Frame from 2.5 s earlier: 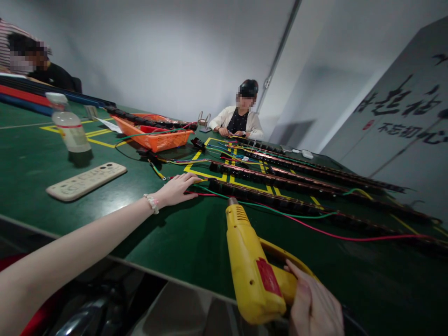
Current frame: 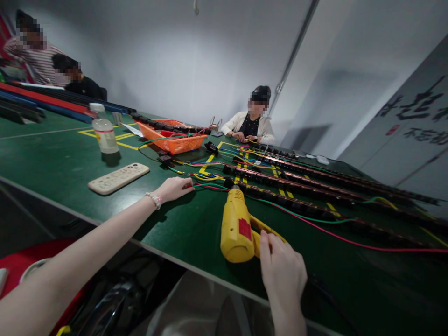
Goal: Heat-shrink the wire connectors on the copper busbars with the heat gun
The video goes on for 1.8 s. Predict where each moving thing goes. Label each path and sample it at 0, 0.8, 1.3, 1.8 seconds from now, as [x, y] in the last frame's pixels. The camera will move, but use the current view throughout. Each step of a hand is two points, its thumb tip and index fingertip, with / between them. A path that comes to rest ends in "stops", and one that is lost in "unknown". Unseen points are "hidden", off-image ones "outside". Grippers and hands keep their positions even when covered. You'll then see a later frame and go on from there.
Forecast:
yellow heat gun: [238, 227] [223, 230] [190, 234] [188, 236]
red and green lead wires: [287, 212] [278, 208] [276, 206] [281, 207]
left hand: [195, 188]/[190, 188] [190, 179]/[182, 188] [189, 183]/[177, 188] [189, 183]/[176, 188]
right hand: [262, 233]/[262, 245] [247, 242]/[248, 246] [213, 243]/[215, 242] [212, 255]/[217, 240]

